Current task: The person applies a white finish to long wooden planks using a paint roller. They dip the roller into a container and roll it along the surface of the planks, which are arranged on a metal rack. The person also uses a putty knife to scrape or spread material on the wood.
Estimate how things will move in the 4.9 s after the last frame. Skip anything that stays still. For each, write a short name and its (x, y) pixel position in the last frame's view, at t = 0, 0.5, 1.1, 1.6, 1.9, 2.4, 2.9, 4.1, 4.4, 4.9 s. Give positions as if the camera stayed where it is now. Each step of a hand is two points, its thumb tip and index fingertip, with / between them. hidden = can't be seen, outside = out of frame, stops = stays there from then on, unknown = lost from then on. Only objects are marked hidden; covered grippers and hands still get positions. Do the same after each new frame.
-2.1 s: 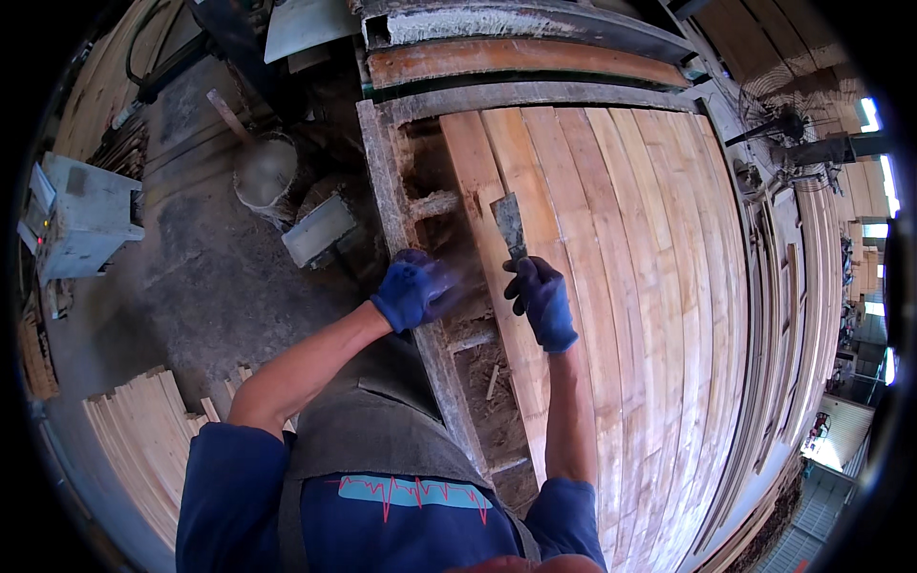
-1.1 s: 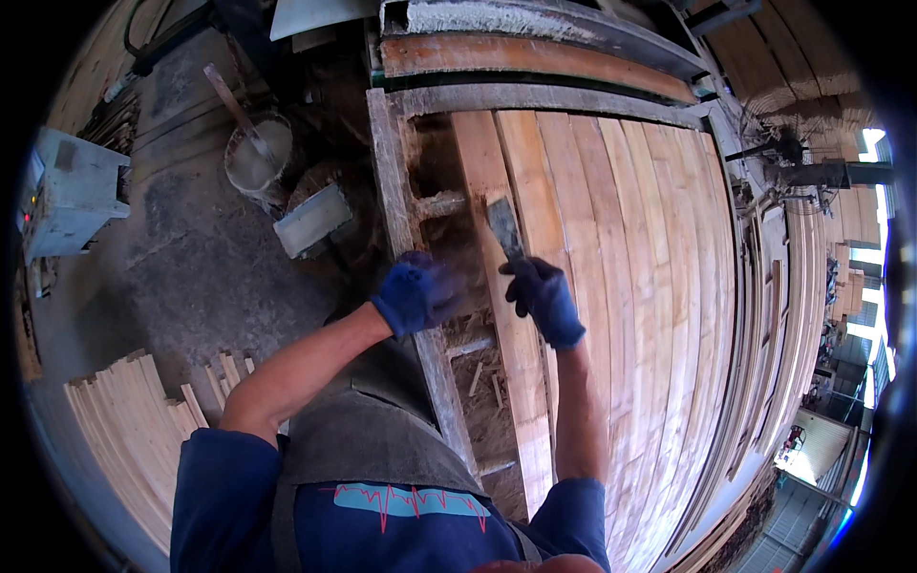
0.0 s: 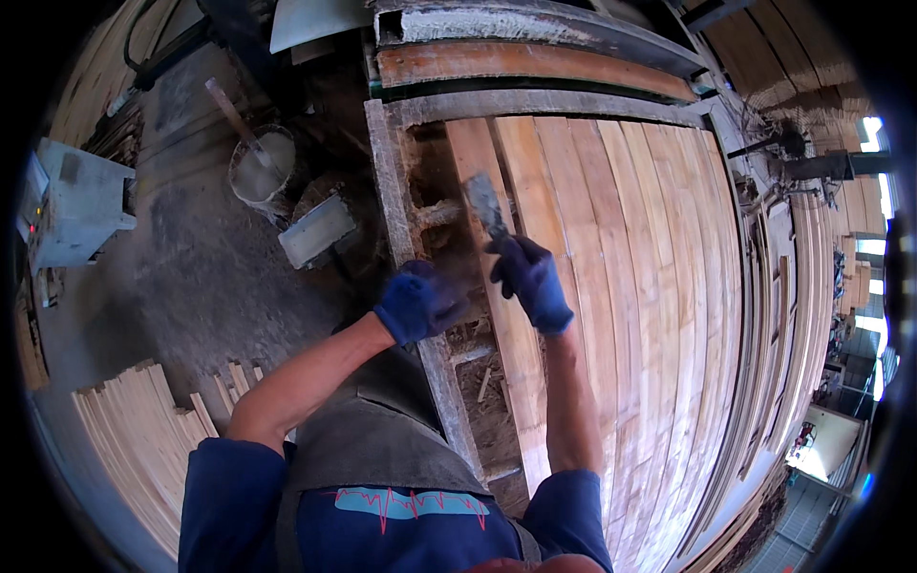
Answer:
metal putty knife: (490, 215) (554, 358) (560, 464) (606, 509) (603, 506) (595, 477) (521, 272) (562, 263) (654, 401) (587, 386)
long wooden plank with a knot hole: (521, 358) (521, 358) (538, 422) (534, 473) (519, 463) (531, 433) (524, 407) (529, 402) (520, 420) (516, 408)
left hand: (466, 305)/(467, 292) (456, 307)/(462, 294) (490, 262)/(497, 268) (517, 263)/(530, 284) (512, 252)/(524, 270) (498, 254)/(508, 258) (510, 281)/(497, 283) (503, 279)/(512, 290) (513, 267)/(523, 279) (521, 267)/(522, 277)
right hand: (510, 241)/(494, 253) (527, 388)/(533, 377) (524, 472)/(529, 466) (567, 516)/(570, 505) (566, 516)/(568, 503) (558, 499)/(560, 487) (532, 315)/(533, 303) (561, 302)/(554, 291) (629, 437)/(623, 417) (584, 423)/(579, 409)

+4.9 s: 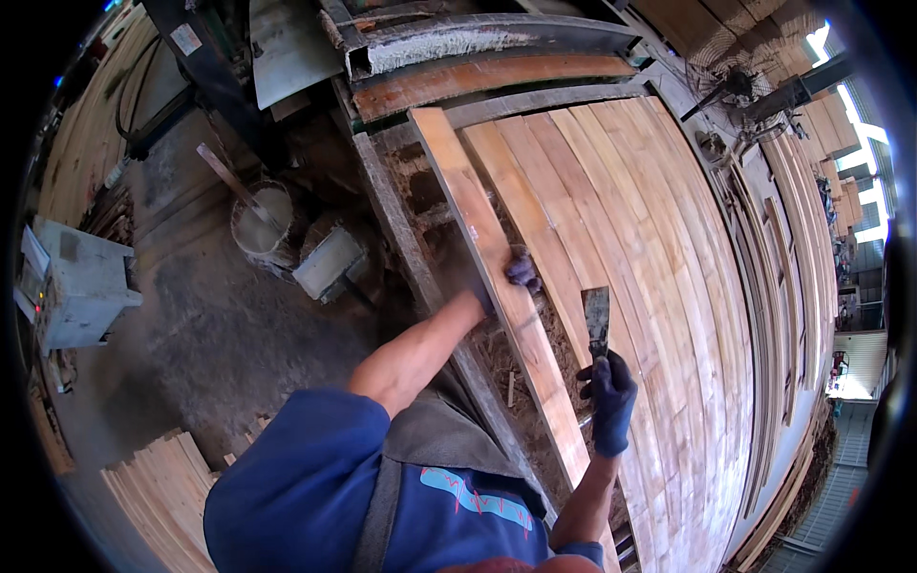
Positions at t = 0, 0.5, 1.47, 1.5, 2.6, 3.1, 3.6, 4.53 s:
metal putty knife: (598, 327) (485, 209) (486, 207) (484, 205) (588, 215) (644, 368) (523, 329) (432, 359)
long wooden plank with a knot hole: (540, 365) (530, 374) (533, 373) (533, 373) (543, 378) (554, 379) (554, 354) (554, 354)
left hand: (513, 247)/(516, 254) (516, 269)/(515, 287) (517, 270)/(521, 287) (517, 268)/(521, 286) (505, 269)/(518, 272) (497, 258)/(487, 271) (454, 311)/(451, 314) (271, 353)/(283, 358)
right hand: (605, 359)/(597, 350) (513, 239)/(516, 233) (512, 234)/(519, 229) (512, 233)/(518, 228) (600, 247)/(586, 246) (644, 400)/(633, 391) (548, 372)/(528, 362) (438, 374)/(444, 358)

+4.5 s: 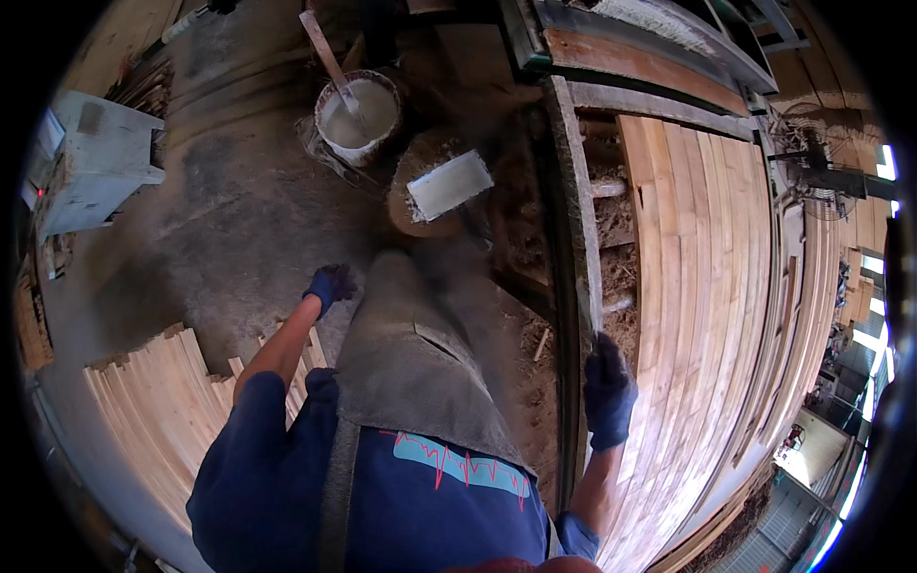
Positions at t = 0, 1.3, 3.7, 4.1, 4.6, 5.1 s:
long wooden plank with a knot hole: (648, 344) (648, 344) (645, 302) (645, 319) (644, 368) (630, 415)
left hand: (344, 264)/(355, 271) (422, 173)/(415, 176) unknown
right hand: (599, 345)/(603, 331) (586, 30)/(582, 19) (637, 315)/(640, 323) (640, 251)/(643, 253) (608, 257)/(607, 249) (626, 415)/(631, 412)

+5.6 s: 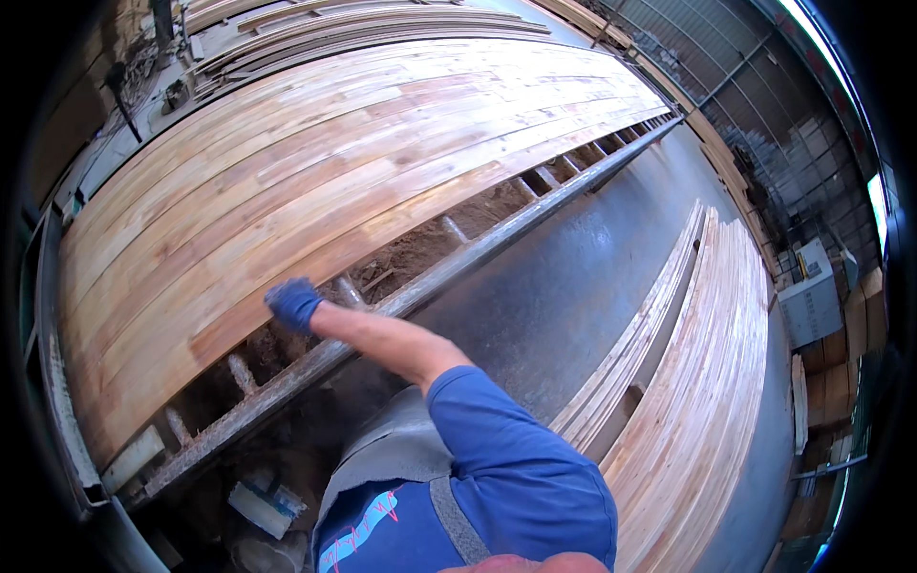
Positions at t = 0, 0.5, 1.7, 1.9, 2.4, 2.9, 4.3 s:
long wooden plank with a knot hole: (361, 241) (258, 314) (258, 314) (258, 314) (258, 314) (258, 314) (415, 230)
left hand: (283, 488)/(290, 489) (303, 491)/(312, 491) (368, 537)/(377, 533) (360, 529)/(365, 524) (378, 502)/(386, 498) (368, 484)/(376, 482) (464, 403)/(465, 403)
right hand: (281, 313)/(277, 305) (367, 281)/(369, 277) outside outside (514, 513)/(476, 536) (382, 432)/(359, 420) (472, 190)/(473, 192)

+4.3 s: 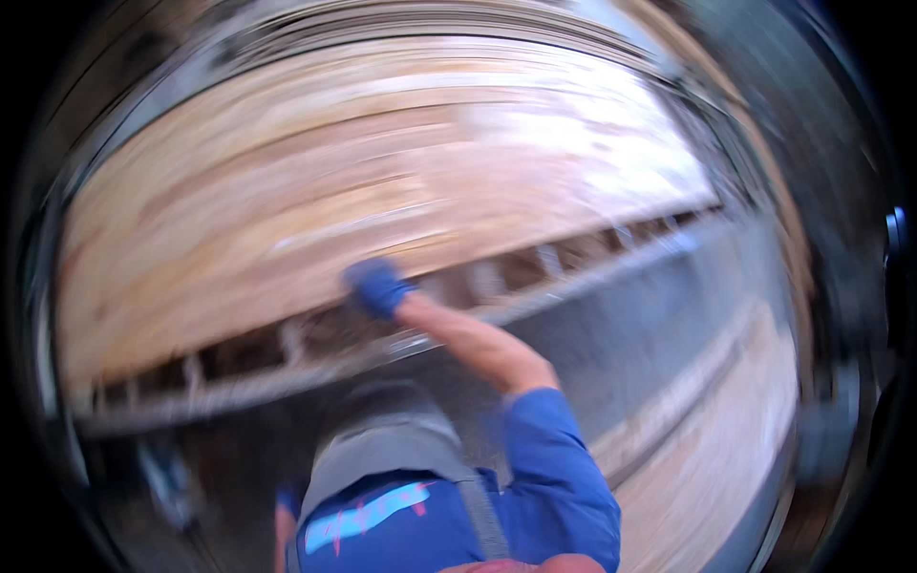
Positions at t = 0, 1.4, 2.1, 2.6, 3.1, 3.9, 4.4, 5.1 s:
metal putty knife: hidden hidden hidden (182, 359) (585, 210) (618, 101) (602, 106) (619, 109)
long wooden plank with a knot hole: (394, 266) (493, 265) stops
left hand: (281, 451)/(290, 451) (161, 409)/(166, 415) (130, 427)/(136, 430) (200, 379)/(211, 375) (287, 335)/(304, 338) (454, 336)/(459, 339) (506, 330)/(511, 333) (537, 362)/(540, 357)
right hand: (361, 279)/(363, 280) (209, 371)/(210, 374) (183, 392)/(184, 384) (203, 397)/(196, 372) (601, 231)/(606, 227) (621, 98)/(624, 99) (617, 101)/(619, 102) (617, 110)/(621, 111)

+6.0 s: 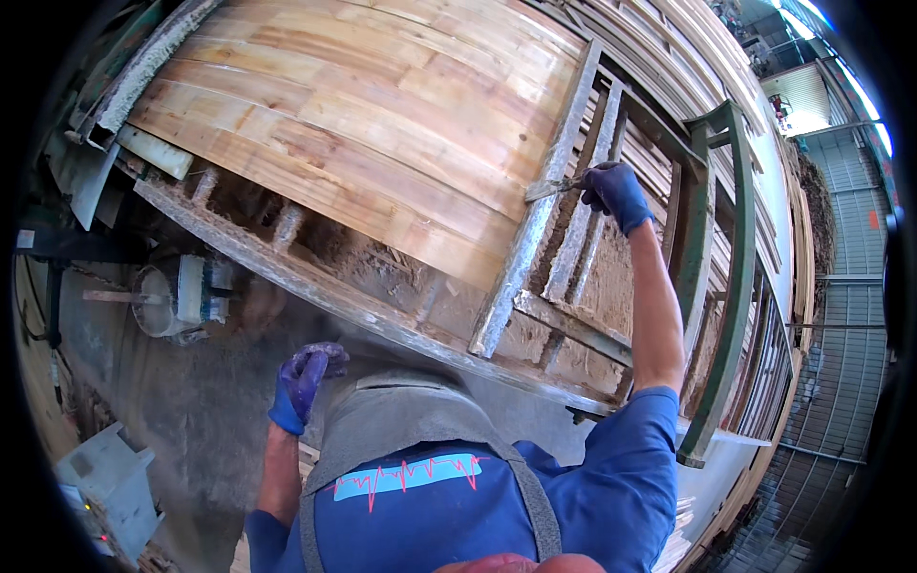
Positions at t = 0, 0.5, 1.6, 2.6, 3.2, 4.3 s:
metal putty knife: (553, 188) (491, 112) (407, 48) (272, 462) (315, 437) (242, 464)
left hand: (322, 358)/(335, 353) (251, 383)/(264, 375) (240, 448)/(250, 442) (289, 548)/(301, 543) (344, 567)/(355, 563) (269, 480)/(271, 472)
right hand: (587, 175)/(584, 186) (536, 94)/(533, 109) (425, 26)/(427, 24) (326, 492)/(315, 470) (353, 448)/(334, 437) (351, 505)/(342, 496)

